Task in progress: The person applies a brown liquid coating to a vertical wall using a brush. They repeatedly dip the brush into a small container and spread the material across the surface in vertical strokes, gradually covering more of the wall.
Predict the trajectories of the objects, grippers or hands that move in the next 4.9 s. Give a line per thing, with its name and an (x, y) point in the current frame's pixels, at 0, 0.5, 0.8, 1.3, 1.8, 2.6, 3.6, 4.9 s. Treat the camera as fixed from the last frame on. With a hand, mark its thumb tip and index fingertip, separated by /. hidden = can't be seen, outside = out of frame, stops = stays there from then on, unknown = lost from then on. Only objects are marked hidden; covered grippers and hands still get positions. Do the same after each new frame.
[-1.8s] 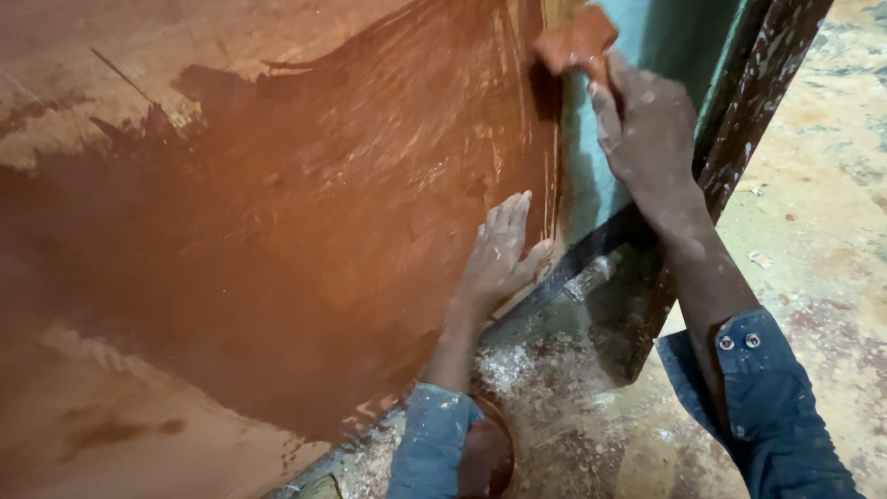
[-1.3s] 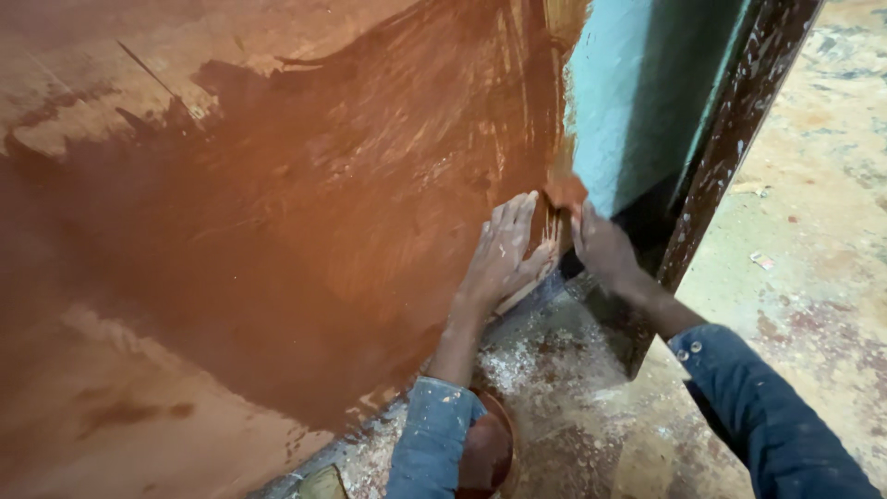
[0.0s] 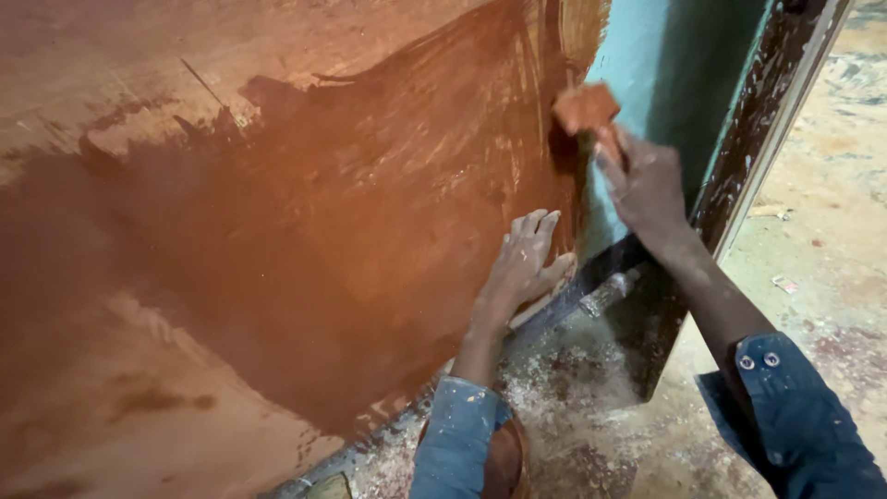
orange-handled paintbrush: (590, 115) (584, 248) (566, 311) (595, 223) (600, 180) (547, 300) (482, 430) (586, 206)
left hand: (571, 258)/(555, 212) (561, 268)/(547, 224) (551, 276)/(540, 236) (552, 279)/(542, 239) (557, 278)/(546, 241) (482, 345)/(473, 329) (477, 295)/(470, 279) (529, 205)/(511, 160)
right hand: (602, 150)/(609, 137) (592, 260)/(605, 264) (570, 309)/(558, 307) (600, 239)/(615, 238) (602, 206)/(607, 206) (567, 299)/(561, 289) (462, 418)/(468, 410) (603, 200)/(603, 204)

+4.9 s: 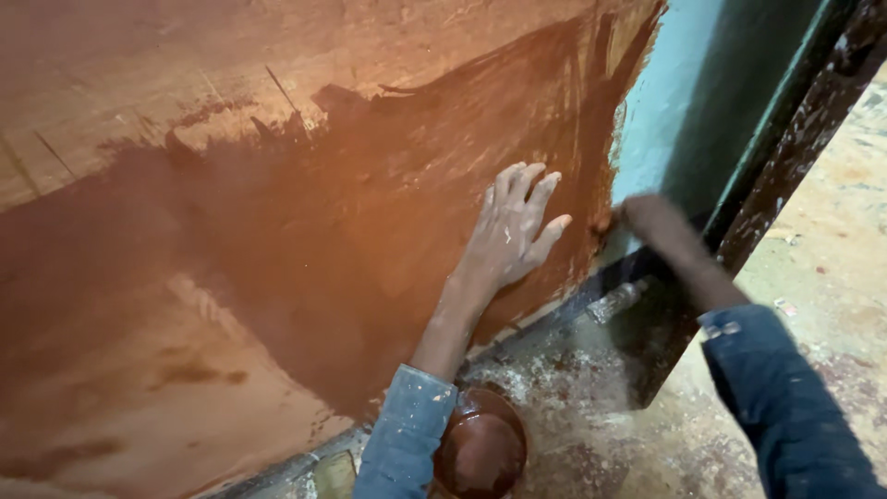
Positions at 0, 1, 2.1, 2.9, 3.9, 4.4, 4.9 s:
orange-handled paintbrush: (606, 222) (615, 200) (627, 171) (630, 199) (476, 426) (488, 456) (614, 147)
left hand: (565, 220)/(552, 174) (562, 240)/(550, 196) (538, 249)/(524, 204) (533, 262)/(520, 218) (439, 372)/(433, 373) (483, 334)/(479, 317) (526, 219)/(501, 155)
right hand: (624, 217)/(623, 221) (629, 224)/(627, 217) (646, 183)/(639, 201) (641, 211)/(635, 238) (500, 433)/(502, 424) (488, 451)/(493, 439) (625, 145)/(657, 150)

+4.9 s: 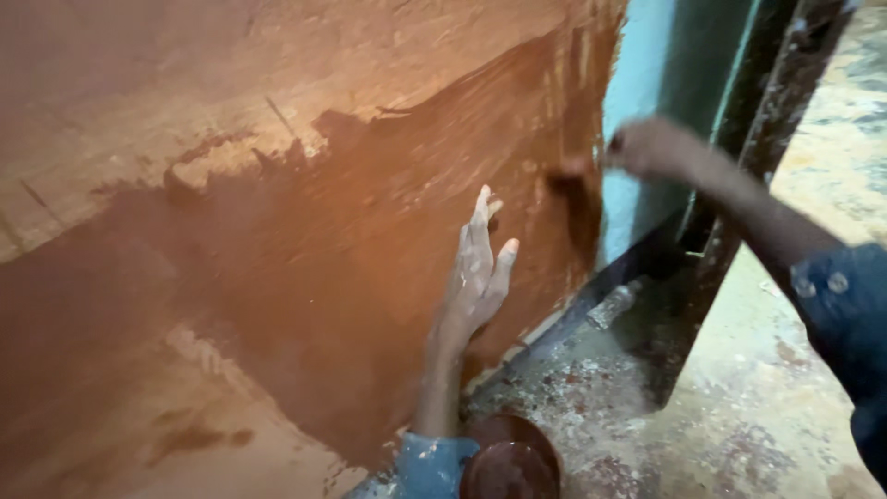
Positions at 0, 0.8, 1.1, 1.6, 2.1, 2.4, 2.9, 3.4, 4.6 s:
orange-handled paintbrush: (579, 166) (564, 81) (422, 183) (421, 206) (583, 97) (488, 163) (393, 276) (572, 114) (423, 282)
left hand: (515, 241)/(481, 187) (433, 233)/(417, 199) (315, 252)/(291, 217) (358, 262)/(312, 218) (372, 261)/(326, 224) (358, 263)/(278, 219) (345, 267)/(274, 223) (383, 251)/(323, 201) (311, 248)/(251, 230)
right hand: (589, 163)/(618, 163) (583, 109)/(588, 122) (439, 222)/(455, 215) (473, 223)/(473, 243) (579, 134)/(592, 138) (510, 185)/(516, 204) (437, 295)/(439, 282) (583, 149)/(581, 151) (461, 290)/(465, 300)

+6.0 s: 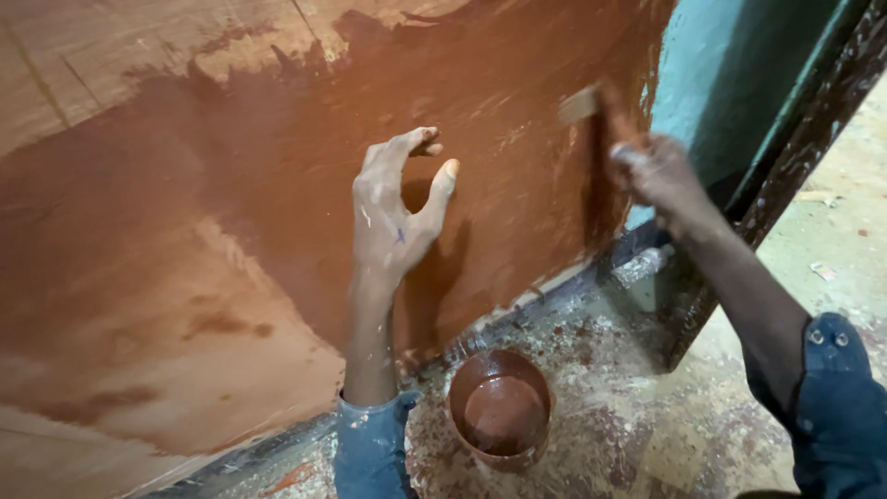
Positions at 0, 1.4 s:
orange-handled paintbrush: (614, 118) (692, 76)
left hand: (450, 168)/(428, 132) (516, 173)/(495, 121)
right hand: (616, 149)/(619, 165) (670, 127)/(688, 118)

